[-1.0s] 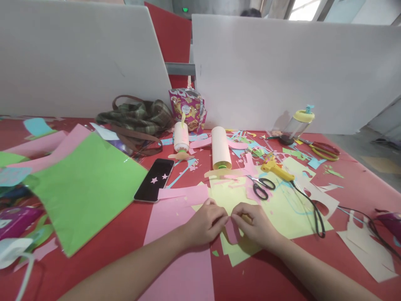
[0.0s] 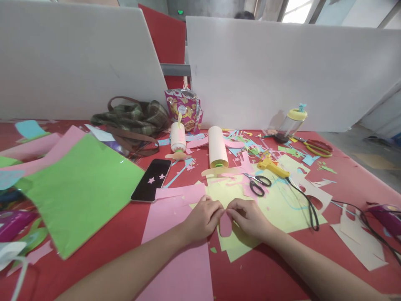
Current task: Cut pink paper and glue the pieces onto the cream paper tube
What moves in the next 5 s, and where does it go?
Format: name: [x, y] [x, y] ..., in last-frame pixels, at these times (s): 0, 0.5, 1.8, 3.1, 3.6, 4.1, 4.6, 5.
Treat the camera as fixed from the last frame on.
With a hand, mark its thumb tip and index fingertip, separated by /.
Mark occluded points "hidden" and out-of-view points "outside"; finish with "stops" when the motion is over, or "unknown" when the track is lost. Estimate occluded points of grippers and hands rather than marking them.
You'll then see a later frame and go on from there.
small pink paper piece: [225, 223] [225, 223] [226, 214] [233, 208] [231, 207] [233, 209] [231, 213] [218, 198]
left hand: [223, 209]/[220, 221] [223, 210]/[222, 219] [225, 207]/[220, 219] [227, 215]/[221, 225] [223, 210]/[219, 221] [229, 215]/[230, 214] [225, 215]/[228, 225] [213, 202]/[217, 207]
right hand: [229, 211]/[228, 217] [229, 211]/[228, 216] [232, 206]/[230, 209] [242, 213]/[235, 206] [239, 208]/[237, 202] [234, 215]/[231, 208] [233, 215]/[232, 209] [254, 183]/[253, 179]

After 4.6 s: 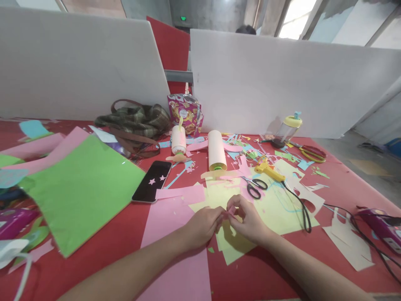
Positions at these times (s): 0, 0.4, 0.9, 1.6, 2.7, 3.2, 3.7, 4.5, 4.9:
small pink paper piece: [229, 214] [217, 200] [216, 195] [213, 193] [210, 189] [210, 190] stops
yellow hot glue gun: [269, 171] [269, 171] [265, 168] [289, 162] [245, 193] [244, 196] [244, 195] [245, 192] [243, 196]
left hand: [223, 216]/[225, 225] [211, 204]/[216, 208] [208, 197]/[212, 205] [207, 194]/[208, 204] [200, 191]/[203, 201] [200, 193]/[201, 203] [199, 198]/[201, 204] [199, 196]/[204, 202] [198, 195]/[203, 202]
right hand: [230, 216]/[229, 211] [251, 186]/[250, 182] [273, 182]/[271, 171] [279, 180]/[279, 175] [241, 210]/[239, 212] [240, 212]/[242, 215] [240, 211]/[244, 214] [242, 208]/[250, 212] [240, 213]/[248, 215]

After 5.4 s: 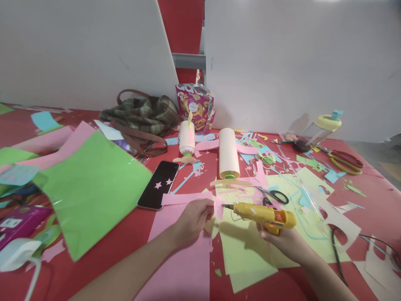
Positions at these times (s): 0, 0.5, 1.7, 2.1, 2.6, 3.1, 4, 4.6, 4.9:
small pink paper piece: [218, 207] [217, 205] [218, 207] [218, 208] [217, 205] [217, 204] [214, 199] stops
left hand: [206, 209]/[214, 217] [206, 206]/[213, 215] [205, 210]/[211, 218] [205, 210]/[214, 215] [207, 205]/[212, 216] [207, 204]/[213, 214] [205, 202]/[210, 209] stops
right hand: [256, 232]/[265, 236] [258, 233]/[266, 237] [259, 233]/[267, 239] [259, 230]/[266, 237] [259, 232]/[266, 239] [257, 234]/[261, 237] [259, 226]/[266, 233] [261, 226]/[257, 223] [260, 228]/[254, 223]

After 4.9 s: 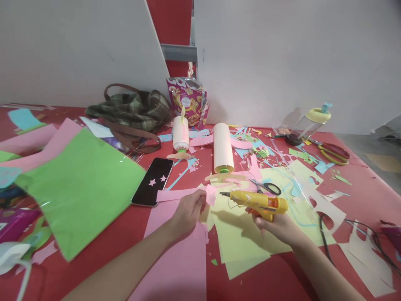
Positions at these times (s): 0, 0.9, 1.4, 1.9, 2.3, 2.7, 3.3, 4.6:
small pink paper piece: [211, 195] [211, 195] [211, 200] [222, 188] [279, 143] [301, 138] [270, 154] [220, 168]
yellow hot glue gun: [258, 202] [278, 178] [286, 191] stops
large cream paper tube with pink wings: [223, 148] [223, 148] [223, 148] [223, 148] [223, 148] [225, 149] [224, 189] [215, 207]
left hand: [202, 198]/[207, 205] [207, 194]/[209, 205] [214, 190]/[218, 196] [218, 184]/[220, 191] [225, 164]/[219, 163] [233, 152]/[218, 145] [231, 200]/[211, 173] [217, 227]/[216, 197]
right hand: [253, 219]/[248, 214] [278, 187]/[288, 178] [244, 209]/[232, 209] [233, 198]/[222, 199] [291, 145]/[288, 145] [308, 139]/[307, 141] [259, 152]/[259, 153] [220, 160]/[221, 160]

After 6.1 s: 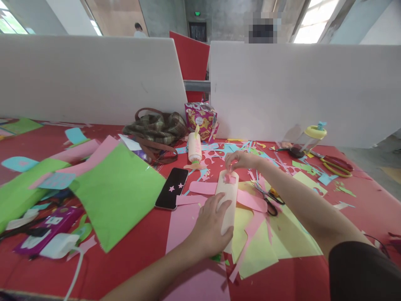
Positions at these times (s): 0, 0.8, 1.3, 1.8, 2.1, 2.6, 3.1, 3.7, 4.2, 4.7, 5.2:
left hand: [229, 228]/[232, 205] [221, 197]/[225, 199] [222, 187]/[229, 183] [225, 178]/[228, 181] stops
right hand: [229, 172]/[229, 172] [235, 172]/[239, 171] [237, 180]/[233, 181] [233, 180]/[230, 182] [235, 180]/[231, 183] [235, 179]/[231, 182] [234, 183]/[231, 185] [235, 179]/[232, 182] stops

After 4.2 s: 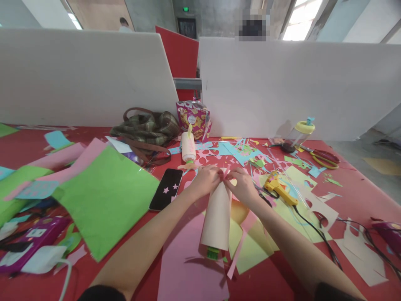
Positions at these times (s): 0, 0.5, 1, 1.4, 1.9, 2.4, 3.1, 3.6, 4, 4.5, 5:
yellow hot glue gun: [280, 190] [280, 190] [280, 190] [280, 190] [280, 190] [275, 185] [281, 174] [272, 154] [254, 149] [246, 149] [253, 153]
large cream paper tube with pink wings: [218, 212] [218, 212] [223, 213] [224, 213] [223, 212] [224, 213] [228, 218] stops
left hand: [220, 177]/[222, 178] [219, 178]/[220, 180] [221, 179]/[222, 180] [220, 184]/[222, 186] [217, 185]/[217, 178] [224, 189]/[222, 169] [223, 192]/[222, 175] [218, 187]/[222, 172] [214, 159]/[218, 160] [223, 159]/[223, 160] [210, 166]/[212, 169]
right hand: [227, 179]/[225, 181] [226, 179]/[223, 180] [228, 178]/[224, 179] [236, 187]/[229, 189] [263, 194]/[261, 196] [283, 196]/[280, 188] [282, 190]/[279, 185] [273, 174]/[277, 176] [257, 169]/[261, 171] [251, 169]/[249, 166] [261, 173]/[264, 175]

